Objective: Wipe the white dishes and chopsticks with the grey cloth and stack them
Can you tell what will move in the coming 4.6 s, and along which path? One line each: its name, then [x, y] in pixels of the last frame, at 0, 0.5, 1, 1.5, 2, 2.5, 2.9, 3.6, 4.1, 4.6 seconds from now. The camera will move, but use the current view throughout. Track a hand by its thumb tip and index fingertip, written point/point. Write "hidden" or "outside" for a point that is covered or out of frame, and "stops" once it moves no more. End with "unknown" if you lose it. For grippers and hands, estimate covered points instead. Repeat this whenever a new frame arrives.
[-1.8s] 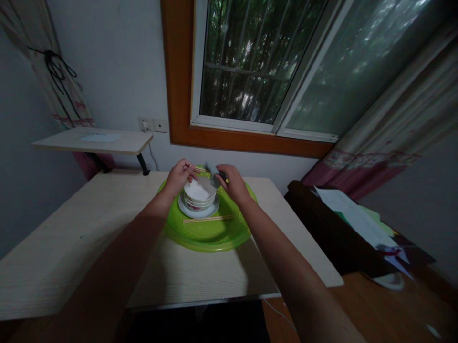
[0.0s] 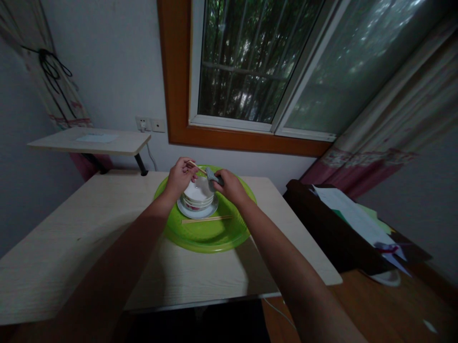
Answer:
pair of wooden chopsticks: [199, 169] [194, 165] [176, 156] [197, 170] [181, 173] [200, 177] [203, 169] [203, 166] [201, 172] [197, 169]
grey cloth: [213, 178] [213, 177] [221, 172] [217, 175] [215, 175] [217, 176] [231, 169] [232, 170] [224, 176] [218, 176]
left hand: [198, 168]/[193, 162] [191, 162]/[190, 163] [181, 158]/[181, 158] [203, 174]/[206, 173] [205, 178]/[206, 178] [204, 178]/[202, 176] [192, 170]/[189, 169] [191, 166]/[188, 165] [197, 170]/[194, 171] [193, 167]/[190, 167]
right hand: [215, 183]/[214, 179] [217, 181]/[216, 178] [223, 175]/[225, 170] [216, 179]/[215, 170] [215, 179]/[214, 171] [218, 181]/[216, 174] [230, 174]/[232, 166] [231, 171]/[232, 166] [225, 172]/[220, 166] [218, 180]/[219, 175]

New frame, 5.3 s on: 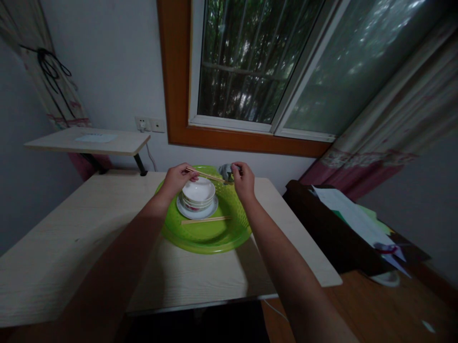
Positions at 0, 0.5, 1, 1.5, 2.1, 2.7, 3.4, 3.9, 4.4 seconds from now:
pair of wooden chopsticks: [205, 174] [204, 174] [203, 174] [204, 174] [205, 176] [204, 174] [204, 176] [200, 172] [195, 167]
grey cloth: [226, 172] [221, 176] [217, 176] [208, 181] stops
left hand: [199, 173]/[196, 173] [199, 173]/[197, 174] [198, 171]/[195, 172] [199, 172]/[197, 173] [201, 177]/[202, 177] [200, 174]/[201, 171] [202, 177]/[203, 177] [196, 168]/[193, 168] [188, 163]/[186, 164]
right hand: [234, 167]/[232, 165] [225, 171]/[225, 168] [218, 178]/[218, 176] [213, 179]/[214, 177] [212, 183]/[212, 180] [214, 182]/[212, 179] [211, 184]/[210, 181] [211, 183]/[210, 180] [213, 182]/[212, 178]

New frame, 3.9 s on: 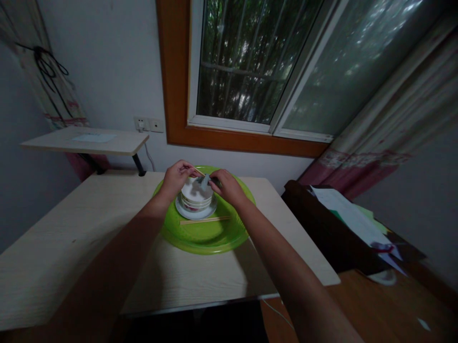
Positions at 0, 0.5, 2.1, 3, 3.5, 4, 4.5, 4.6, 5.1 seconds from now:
grey cloth: [206, 181] [207, 181] [221, 173] [216, 178] [229, 173] [217, 179] [228, 174] [232, 172] [214, 179]
left hand: [195, 168]/[192, 168] [188, 164]/[185, 165] [189, 170]/[191, 170] [194, 171]/[197, 172] [188, 169]/[190, 171] [193, 172]/[195, 174] [187, 168]/[190, 170] [185, 167]/[188, 169] [194, 174]/[195, 175]
right hand: [211, 183]/[210, 180] [212, 182]/[212, 179] [225, 175]/[225, 170] [216, 181]/[217, 176] [226, 173]/[229, 168] [215, 181]/[214, 177] [225, 176]/[225, 171] [228, 173]/[230, 168] [214, 181]/[210, 176]

